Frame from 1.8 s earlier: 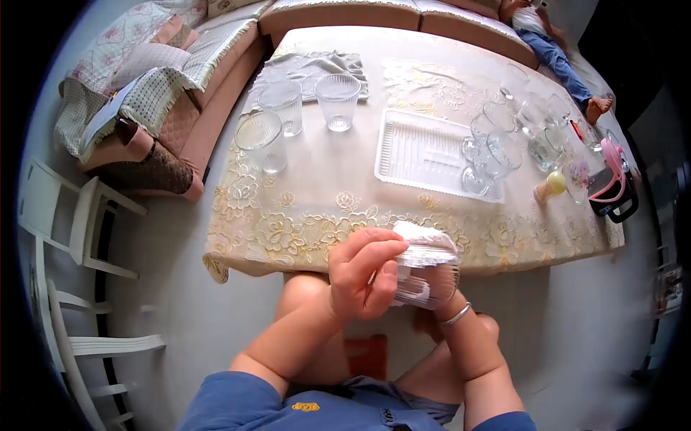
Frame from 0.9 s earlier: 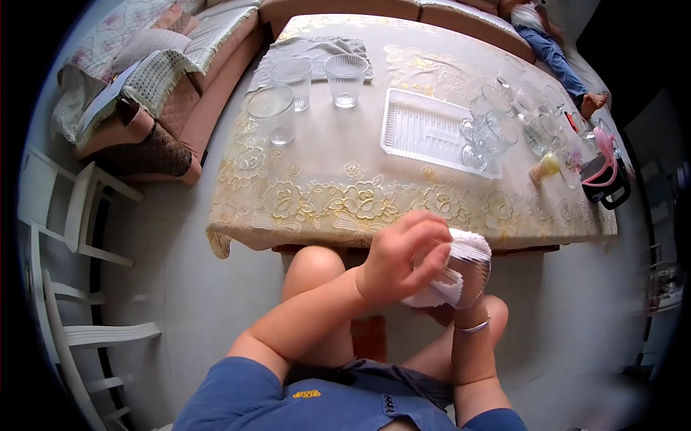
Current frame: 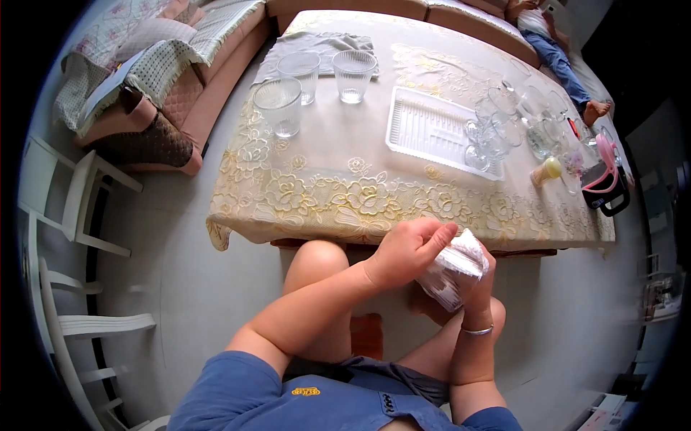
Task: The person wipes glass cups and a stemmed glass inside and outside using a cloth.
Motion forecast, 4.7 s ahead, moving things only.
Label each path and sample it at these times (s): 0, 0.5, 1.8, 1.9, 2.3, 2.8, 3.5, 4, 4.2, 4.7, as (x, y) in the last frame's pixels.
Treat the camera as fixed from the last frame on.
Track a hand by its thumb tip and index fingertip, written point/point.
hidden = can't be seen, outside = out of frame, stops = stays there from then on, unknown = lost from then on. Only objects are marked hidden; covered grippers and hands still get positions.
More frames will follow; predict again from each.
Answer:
ribbed clear glass cup: (449, 269) (458, 263) (476, 230) (478, 229) (475, 252) (462, 246) (444, 275) (448, 275) (454, 275) (459, 272)
white textured cloth: (456, 265) (460, 268) (472, 274) (478, 274) (479, 265) (492, 249) (457, 265) (457, 273) stops
left hand: (449, 232)/(449, 241) (460, 262)/(458, 237) (473, 277)/(457, 204) (476, 277)/(458, 203) (473, 289)/(468, 216) (458, 272)/(465, 210) (437, 306)/(463, 250) (441, 306)/(479, 247) (445, 303)/(480, 253) (453, 255)/(447, 232)
right hand: (452, 249)/(454, 240) (439, 262)/(447, 242) (431, 258)/(452, 224) (435, 257)/(456, 223) (441, 256)/(461, 223) (475, 244)/(488, 219) (439, 258)/(445, 246) (445, 255)/(444, 246) (450, 253)/(450, 245) (435, 266)/(443, 251)

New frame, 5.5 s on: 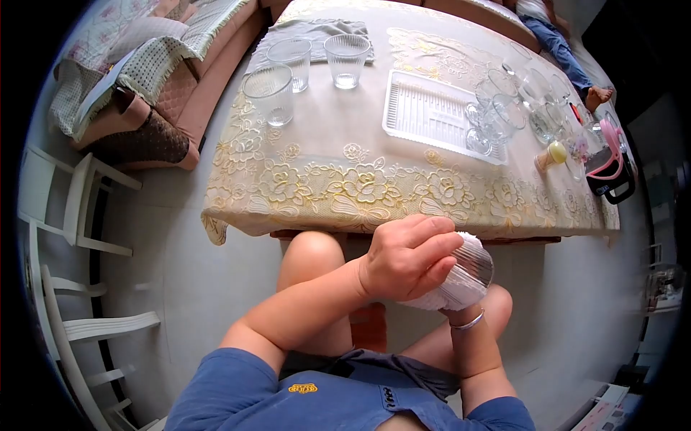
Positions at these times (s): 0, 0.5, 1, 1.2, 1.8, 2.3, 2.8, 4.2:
ribbed clear glass cup: (456, 267) (446, 267) (451, 270) (450, 273) (462, 236) (498, 257) (511, 250) (495, 267)
white textured cloth: (453, 280) (453, 264) (463, 263) (460, 265) (463, 254) (504, 254) (507, 263) (509, 263)
left hand: (450, 253)/(458, 234) (445, 231)/(442, 224) (445, 300)/(465, 243) (445, 303)/(472, 246) (474, 283)/(441, 186) (485, 287)/(495, 211) (495, 282)/(517, 209) (489, 291)/(526, 216)
right hand: (435, 254)/(431, 235) (430, 250)/(436, 240) (447, 246)/(453, 243) (442, 259)/(447, 249) (465, 240)/(447, 216) (510, 261)/(493, 219) (507, 249)/(495, 229) (517, 291)/(485, 229)

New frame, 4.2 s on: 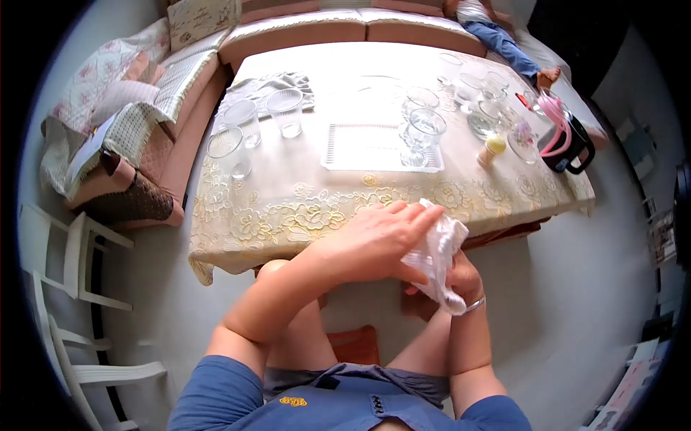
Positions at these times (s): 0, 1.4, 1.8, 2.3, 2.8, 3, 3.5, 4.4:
ribbed clear glass cup: (419, 256) (402, 246) (418, 229) (418, 227) (412, 234) (409, 227) (411, 234) (399, 245)
white textured cloth: (438, 252) (413, 232) (432, 225) (424, 234) (425, 233) (422, 234) (424, 231) (419, 235)
left hand: (420, 280)/(438, 206) (384, 202)/(389, 197) (402, 199)/(403, 192) (408, 225)/(409, 192) (405, 248)/(404, 205) (405, 248)/(399, 188) (385, 256)/(394, 199) (386, 262)/(394, 219)
right hand: (445, 274)/(414, 228) (399, 236)/(406, 223) (405, 237)/(408, 219) (393, 249)/(397, 221) (391, 253)/(398, 218) (389, 250)/(394, 221) (402, 233)/(406, 220) (411, 230)/(413, 219)

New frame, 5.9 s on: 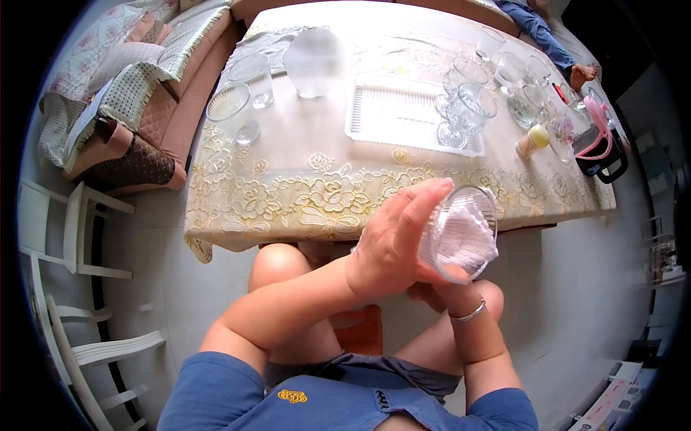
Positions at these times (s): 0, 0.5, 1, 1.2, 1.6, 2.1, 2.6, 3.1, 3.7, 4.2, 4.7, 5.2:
ribbed clear glass cup: (456, 234) (432, 249) (433, 248) (440, 261) (434, 249) (434, 257) (464, 258) (484, 254) (506, 249) (453, 252) (434, 255) (439, 202)
white textured cloth: (462, 239) (441, 231) (440, 243) (450, 249) (436, 246) (404, 290) (411, 231) (486, 221) (520, 220) (457, 225) (444, 227) (477, 231)
left hand: (463, 275)/(446, 187) (425, 270)/(463, 223) (428, 299)/(457, 197) (436, 290)/(449, 201) (433, 240)/(433, 206) (420, 236)/(426, 227) (486, 227)/(473, 229) (538, 249)/(529, 245) (509, 254)/(511, 229) (434, 278)/(456, 226) (425, 286)/(438, 225) (440, 251)/(418, 170)
right hand: (436, 230)/(425, 210) (414, 239)/(412, 223) (428, 245)/(449, 242) (424, 249)/(439, 236) (401, 250)/(404, 226) (389, 261)/(391, 230) (431, 238)/(434, 228) (525, 214)/(525, 216) (485, 239)/(492, 214) (454, 214)/(438, 206) (425, 231)/(425, 218) (455, 227)/(446, 202)

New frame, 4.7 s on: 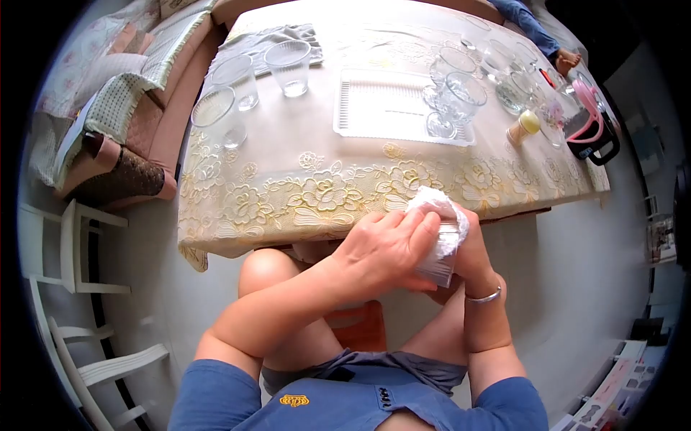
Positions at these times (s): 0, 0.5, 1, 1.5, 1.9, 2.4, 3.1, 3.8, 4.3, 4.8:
ribbed clear glass cup: (432, 248) (434, 194) (449, 198) (441, 238) (438, 253) (435, 257) (425, 261) (432, 259) (419, 220) (463, 213)
white textured cloth: (441, 219) (474, 221) (477, 232) (440, 213) (431, 223) (442, 234) (438, 245) (441, 230) (455, 215) (469, 228)
left hand: (425, 280)/(434, 217) (438, 243)/(411, 163) (457, 245)/(422, 156) (425, 271)/(459, 211) (431, 297)/(465, 209) (430, 299)/(458, 220) (428, 307)/(448, 213) (435, 300)/(449, 218) (434, 254)/(411, 174) (476, 265)/(431, 170)
right hand: (421, 224)/(420, 211) (452, 218)/(441, 193) (428, 246)/(432, 196) (421, 228)/(424, 208) (415, 236)/(415, 215) (423, 234)/(427, 217) (417, 242)/(427, 220) (424, 234)/(422, 221) (458, 218)/(449, 192) (430, 238)/(443, 187)

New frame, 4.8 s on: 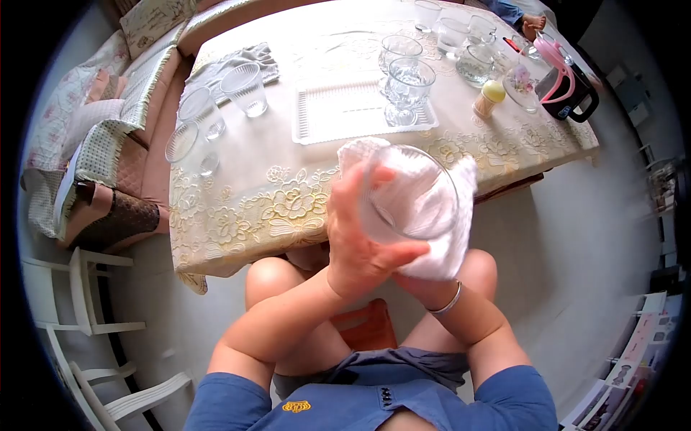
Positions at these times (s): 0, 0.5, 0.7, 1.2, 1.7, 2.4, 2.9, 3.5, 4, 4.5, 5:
ribbed clear glass cup: (406, 196) (394, 219) (376, 221) (381, 258) (387, 242) (401, 238) (395, 242) (380, 251) (363, 245) (244, 130) (232, 130)
white textured cloth: (426, 210) (435, 215) (407, 204) (389, 230) (398, 222) (413, 221) (405, 221) (395, 224) (405, 224) (300, 138) (300, 132)
left hand: (432, 247)/(367, 160) (403, 273)/(375, 175) (391, 258)/(378, 181) (397, 291)/(395, 192) (391, 274)/(416, 214) (390, 267)/(393, 205) (381, 273)/(390, 210) (378, 287)/(386, 217) (366, 253)/(374, 209) (267, 151)/(220, 119) (250, 137)/(218, 125)
right hand: (382, 227)/(396, 174) (391, 233)/(394, 184) (388, 222)/(382, 192) (370, 251)/(373, 223) (370, 235)/(367, 222) (378, 244)/(373, 225) (376, 238)/(378, 216) (376, 241)/(376, 224) (381, 238)/(377, 219) (312, 109)/(306, 114) (292, 144)/(313, 100)

